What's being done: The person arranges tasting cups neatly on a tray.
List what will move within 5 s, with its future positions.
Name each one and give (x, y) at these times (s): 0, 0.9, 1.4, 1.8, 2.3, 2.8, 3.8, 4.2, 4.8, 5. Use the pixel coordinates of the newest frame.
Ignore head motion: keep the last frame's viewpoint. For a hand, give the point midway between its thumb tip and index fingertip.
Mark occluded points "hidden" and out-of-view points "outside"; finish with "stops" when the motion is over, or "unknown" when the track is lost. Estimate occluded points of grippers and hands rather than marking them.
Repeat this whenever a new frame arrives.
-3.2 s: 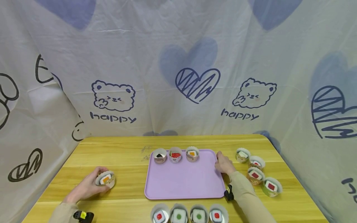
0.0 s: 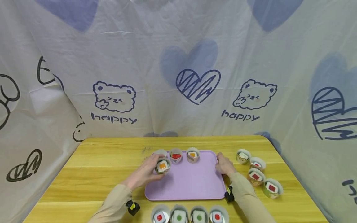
tasting cup with orange-centered sushi: (163, 166) (185, 159) (195, 151) (203, 150) (209, 151) (209, 155) stops
left hand: (165, 164) (186, 156) (195, 149) (203, 148) (209, 148) (208, 152) (207, 151) (191, 148) (150, 162) (150, 171)

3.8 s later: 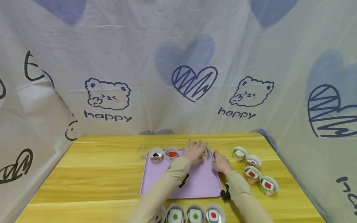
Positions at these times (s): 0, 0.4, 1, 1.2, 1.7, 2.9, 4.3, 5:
tasting cup with plain white sushi: (239, 154) (239, 154) (239, 154) (239, 154) (239, 154) (238, 152) (236, 144) (232, 138)
left hand: (204, 149) (187, 146) (146, 161) (146, 170) stops
right hand: (210, 157) (210, 156) (210, 157) (210, 157) (210, 157) (231, 148) (230, 143) (227, 135)

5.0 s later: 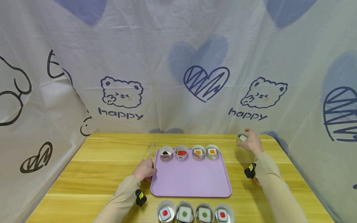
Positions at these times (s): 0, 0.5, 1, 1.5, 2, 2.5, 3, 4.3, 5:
tasting cup with plain white sushi: (243, 139) (238, 134) (224, 133) (210, 136) (193, 143) (179, 150) (169, 159) (165, 167) (164, 167)
right hand: (237, 135) (231, 132) (219, 131) (205, 134) (188, 140) (175, 149) (168, 158) (164, 164) (162, 164)

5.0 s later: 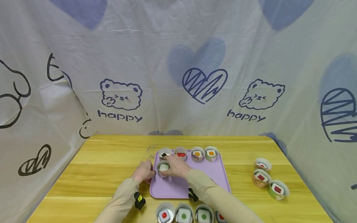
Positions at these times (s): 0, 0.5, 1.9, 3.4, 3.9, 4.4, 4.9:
right hand: (161, 165) (161, 165) (188, 157) (250, 155) (251, 161) stops

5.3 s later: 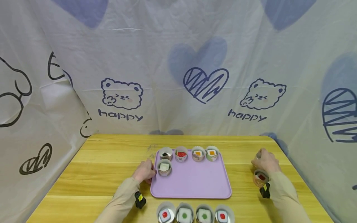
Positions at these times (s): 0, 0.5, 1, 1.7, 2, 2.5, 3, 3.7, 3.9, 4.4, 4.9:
tasting cup with red-centered sushi: (261, 157) (257, 154) (251, 151) (239, 150) (234, 151) (224, 153) (215, 155) (204, 158) (200, 159) (188, 159) (183, 161)
right hand: (252, 156) (249, 151) (241, 148) (231, 145) (227, 146) (217, 149) (208, 152) (197, 155) (193, 155) (183, 156) (178, 158)

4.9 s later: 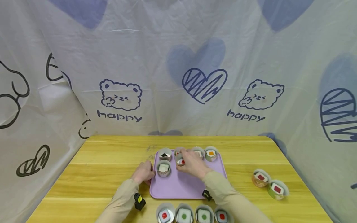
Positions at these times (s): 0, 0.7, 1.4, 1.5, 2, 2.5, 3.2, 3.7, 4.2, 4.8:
tasting cup with red-centered sushi: (182, 161) (181, 166) (180, 170) stops
right hand: (178, 158) (177, 162) (177, 166) (177, 167) (177, 166) (177, 166) (214, 160) (241, 163) (243, 165) (243, 166)

